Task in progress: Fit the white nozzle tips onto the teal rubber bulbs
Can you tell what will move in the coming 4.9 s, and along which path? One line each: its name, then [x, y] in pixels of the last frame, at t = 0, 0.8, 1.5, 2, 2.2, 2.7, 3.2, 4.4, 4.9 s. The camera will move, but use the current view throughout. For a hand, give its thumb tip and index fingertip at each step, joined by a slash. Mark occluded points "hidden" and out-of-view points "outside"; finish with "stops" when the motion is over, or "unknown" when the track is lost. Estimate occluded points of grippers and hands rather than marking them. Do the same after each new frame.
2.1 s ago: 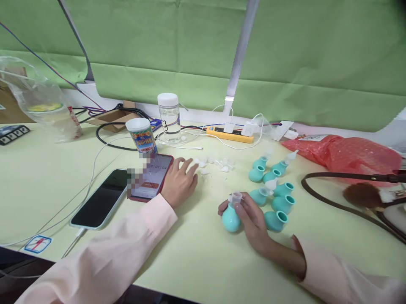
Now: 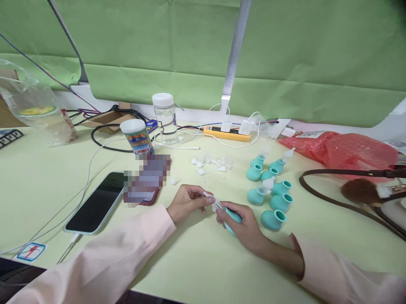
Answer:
teal rubber bulb with clear collar: [232, 220] [231, 220] [220, 201] [231, 194] [232, 194] stops
white nozzle tip: [210, 198] [211, 199] [231, 192] [235, 184] [239, 182] [242, 181] stops
left hand: [216, 201]/[214, 201] [218, 204]/[213, 206] [198, 181]/[203, 178] [203, 187]/[212, 181] [204, 178]/[213, 167] [205, 176]/[208, 170] [203, 181]/[205, 183] [204, 159]/[197, 158] [203, 157]/[198, 159]
right hand: [218, 210]/[216, 219] [218, 211]/[217, 220] [228, 200]/[231, 184] [236, 189]/[235, 179] [238, 188]/[238, 176] [242, 185]/[244, 179] [224, 235]/[229, 241] [217, 238]/[221, 246] [216, 238]/[221, 246]

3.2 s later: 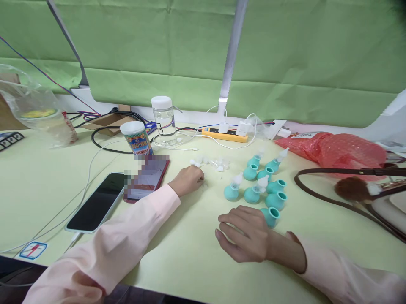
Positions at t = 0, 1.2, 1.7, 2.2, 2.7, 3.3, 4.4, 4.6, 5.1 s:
left hand: [200, 181]/[203, 183] [202, 159]/[195, 158] [201, 157]/[196, 160] [201, 152]/[197, 151] [210, 160]/[209, 162] [210, 209]/[212, 210] [207, 199]/[207, 193] [208, 198]/[206, 195] [212, 208]/[210, 205]
right hand: [219, 231]/[224, 236] [213, 234]/[218, 242] [212, 234]/[217, 242] [212, 231]/[217, 239] [215, 225]/[213, 218] [217, 211]/[214, 209] [203, 244]/[203, 236] [209, 216]/[212, 214] [218, 214]/[218, 203]

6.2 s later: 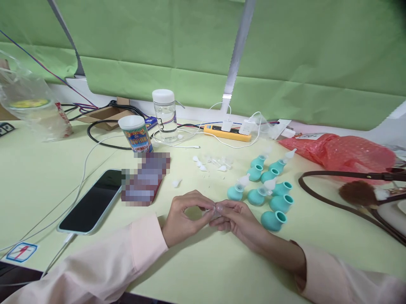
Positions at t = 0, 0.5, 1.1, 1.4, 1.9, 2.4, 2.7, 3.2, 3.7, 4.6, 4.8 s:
teal rubber bulb: [273, 220] [273, 220] [273, 220] [273, 220] [273, 220] [273, 220] [273, 220] [273, 220] [273, 220] [242, 234] [219, 219]
clear plastic collar: [216, 212] [215, 211] [213, 216] [213, 216] [211, 210] [210, 214] [213, 212] [213, 214] [208, 210] [211, 207] [209, 201]
left hand: [214, 212]/[217, 211] [214, 212]/[220, 211] [217, 221]/[225, 210] [217, 221]/[224, 218] [216, 215]/[217, 204] [216, 216]/[217, 213] [216, 217]/[218, 207] [217, 217]/[218, 210] [210, 213]/[213, 206] [215, 213]/[214, 202] [212, 207]/[212, 197]
right hand: [216, 206]/[211, 208] [218, 205]/[214, 205] [217, 206]/[213, 204] [216, 207]/[212, 203] [218, 210]/[214, 206] [216, 211]/[213, 209] [215, 215]/[213, 209] [215, 215]/[213, 213] [239, 241]/[226, 234] [253, 231]/[256, 234] [229, 225]/[234, 228]

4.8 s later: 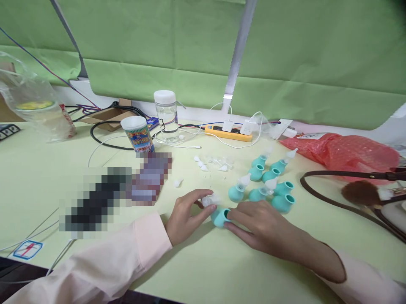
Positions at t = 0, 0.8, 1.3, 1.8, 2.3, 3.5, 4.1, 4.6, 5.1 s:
teal rubber bulb: [221, 218] [209, 207] [205, 211] [203, 217] [203, 217] [203, 217] [217, 220] [226, 220] [232, 221]
clear plastic collar: [210, 200] [228, 203] [225, 204] [221, 218] [219, 218] [221, 214] [224, 214] [214, 207] [217, 208]
white nozzle tip: [178, 183] [178, 183] [178, 183] [178, 183] [178, 183] [178, 183] [191, 186] [204, 189] [208, 197]
left hand: [213, 206]/[214, 196] [218, 218]/[220, 195] [214, 215]/[220, 203] [219, 226]/[214, 223] [212, 225]/[207, 229] [218, 222]/[217, 212] [186, 183]/[187, 180] [206, 196]/[209, 186] [208, 197]/[207, 192]
right hand: [231, 224]/[235, 227] [227, 210]/[228, 202] [227, 211]/[226, 202] [229, 227]/[219, 217] [227, 226]/[215, 218] [218, 223]/[215, 206] [221, 220]/[218, 207] [219, 221]/[214, 215] [220, 219]/[216, 218]

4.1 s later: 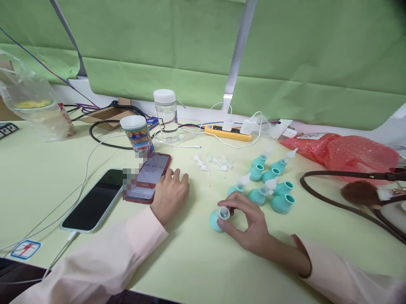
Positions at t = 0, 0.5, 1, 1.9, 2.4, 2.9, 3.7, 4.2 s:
teal rubber bulb: [217, 220] [226, 220] [231, 221] [231, 224] [232, 225] [234, 223] [228, 221] [280, 180]
clear plastic collar: [223, 214] [214, 207] [217, 208] [216, 212] [218, 214] [220, 213] [222, 214] [308, 158]
white nozzle tip: [190, 186] [203, 189] [207, 197] [208, 201] [209, 204] [210, 203] [217, 206] [342, 139]
left hand: [185, 183]/[187, 180] [205, 196]/[209, 186] [208, 197]/[207, 192] [211, 203]/[208, 201] [213, 208]/[210, 206] [214, 209]/[212, 207] [211, 206]/[217, 199] [212, 212]/[216, 191]
right hand: [220, 220]/[218, 207] [218, 221]/[214, 215] [219, 219]/[216, 218] [218, 221]/[217, 224] [219, 223]/[218, 224] [220, 222]/[218, 221] [222, 218]/[221, 198] [301, 171]/[333, 134]

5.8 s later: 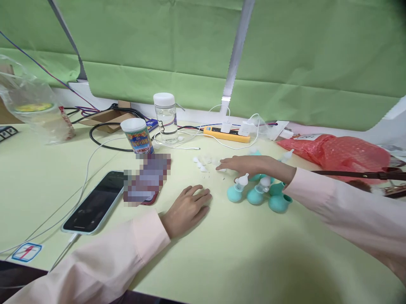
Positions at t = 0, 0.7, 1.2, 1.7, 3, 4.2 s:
clear plastic collar: hidden hidden [238, 162] [223, 216] [219, 214] [217, 215]
white nozzle tip: [223, 170] [229, 176] stops
left hand: [208, 207]/[215, 199] [206, 203]/[210, 204] [206, 204]/[207, 205] [213, 208]/[214, 199] [217, 215]/[220, 207] [216, 220]/[224, 202]
right hand: [237, 178]/[219, 174] [239, 180]/[231, 180] [243, 166]/[230, 164] [230, 222]/[225, 218] [222, 216]/[220, 211] [221, 220]/[222, 215]

